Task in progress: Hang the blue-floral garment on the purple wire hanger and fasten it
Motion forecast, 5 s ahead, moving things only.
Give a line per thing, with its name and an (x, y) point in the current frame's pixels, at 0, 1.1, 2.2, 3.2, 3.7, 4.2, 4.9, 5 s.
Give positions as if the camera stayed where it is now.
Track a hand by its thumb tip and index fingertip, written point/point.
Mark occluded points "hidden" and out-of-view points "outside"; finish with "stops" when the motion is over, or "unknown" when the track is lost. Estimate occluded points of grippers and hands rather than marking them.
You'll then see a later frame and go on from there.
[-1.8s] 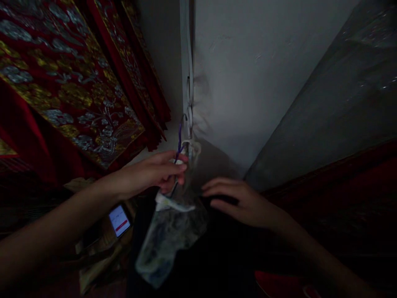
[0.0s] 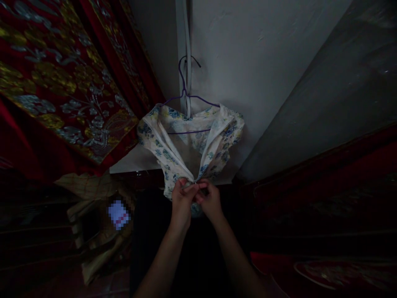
blue-floral white garment: (191, 161) (194, 154) (209, 159) (186, 192) (192, 190) (199, 189) (188, 162) (190, 161)
left hand: (201, 185)/(187, 185) (197, 127)/(186, 119) (192, 112)/(174, 101) (175, 177)/(186, 173) (179, 158)/(190, 155) (172, 196)/(166, 192) (150, 152)/(152, 151) (151, 148)/(153, 146)
right hand: (196, 188)/(196, 188) (197, 119)/(197, 123) (278, 144)/(280, 147) (191, 172)/(181, 181) unknown

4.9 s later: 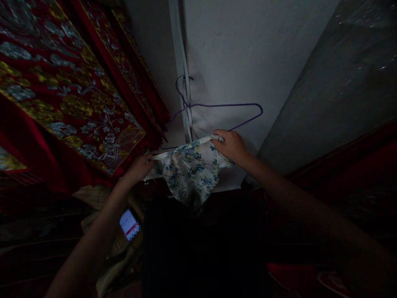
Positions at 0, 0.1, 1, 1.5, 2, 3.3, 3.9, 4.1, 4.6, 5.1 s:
blue-floral white garment: (192, 170) (195, 169) (198, 166) (206, 157) (196, 166) (185, 163) (192, 168) (189, 163) (189, 167) (193, 164)
purple wire hanger: (187, 110) (188, 110) (187, 109) (184, 101) (184, 110) (210, 104) (193, 110) stops
left hand: (157, 162)/(158, 161) (157, 157)/(158, 156) (153, 137)/(163, 128) (148, 120)/(152, 122) (156, 119)/(156, 120) unknown
right hand: (213, 141)/(213, 142) (217, 137)/(218, 141) (231, 129)/(237, 107) unknown

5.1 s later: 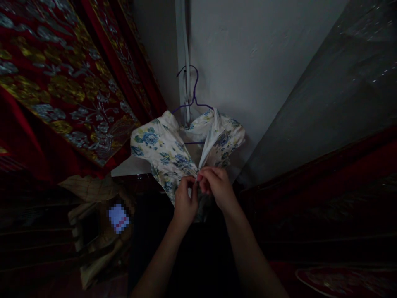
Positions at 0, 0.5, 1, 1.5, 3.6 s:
blue-floral white garment: (188, 159) (197, 155) (194, 153) (192, 160) (199, 210)
left hand: (196, 185)/(197, 182) (192, 155)/(192, 147) (185, 112)/(185, 121) (143, 158)/(147, 160) (204, 193)/(210, 176)
right hand: (200, 169)/(199, 177) (200, 116)/(199, 130) (197, 143)/(196, 152) (188, 184)/(187, 195) (188, 187)/(188, 186)

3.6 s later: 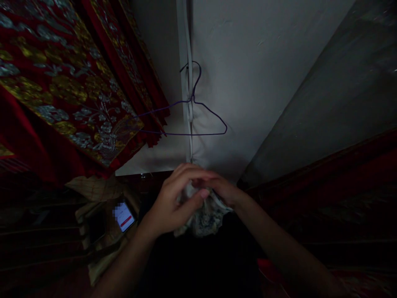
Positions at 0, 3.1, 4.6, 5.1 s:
blue-floral white garment: (205, 211) (216, 148) (185, 160) (194, 163)
purple wire hanger: (192, 105) (226, 70) (173, 84) (181, 99)
left hand: (210, 194)/(216, 176) (164, 97)/(167, 87) unknown

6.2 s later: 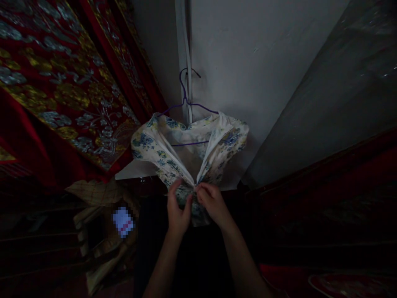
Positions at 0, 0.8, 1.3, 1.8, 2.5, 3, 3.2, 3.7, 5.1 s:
blue-floral white garment: (191, 161) (192, 158) (192, 155) (184, 162) (203, 194) (201, 174) (196, 177) (184, 172) (206, 150)
purple wire hanger: (186, 105) (186, 105) (186, 105) (186, 105) (186, 105) (186, 105) (186, 105) (181, 111) (177, 93)
left hand: (187, 195)/(177, 184) (197, 179)/(198, 180) (195, 121)/(192, 124) (131, 156)/(136, 156) (196, 174)/(198, 176) (190, 181)/(190, 181) (186, 174)/(185, 180) (153, 151)/(157, 152) (156, 114)/(159, 120)
right hand: (196, 187)/(199, 196) (196, 117)/(193, 127) (195, 125)/(193, 135) (190, 176)/(190, 183) (203, 176)/(190, 170) (208, 131)/(203, 131) (199, 131)/(195, 135) (199, 139)/(202, 145) (264, 96)/(236, 101)

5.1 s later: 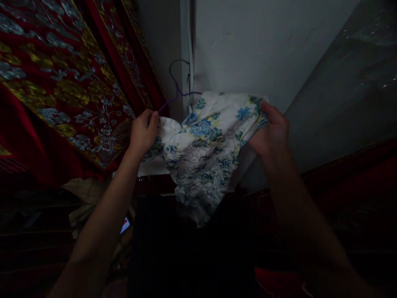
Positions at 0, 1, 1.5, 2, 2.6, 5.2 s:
blue-floral white garment: (205, 153) (191, 162) (191, 173) (177, 166) (199, 161) (193, 181)
purple wire hanger: (179, 95) (221, 107) (196, 109) stops
left hand: (157, 115)/(159, 121) (156, 152)/(177, 159) (166, 193)/(165, 183) (167, 200)/(164, 190) (194, 192)/(196, 193) (169, 181)/(167, 188)
right hand: (265, 102)/(237, 105) (225, 144)/(239, 120) (220, 158)/(228, 135) (191, 183)/(193, 194) (193, 177)/(194, 190) (203, 139)/(196, 131)

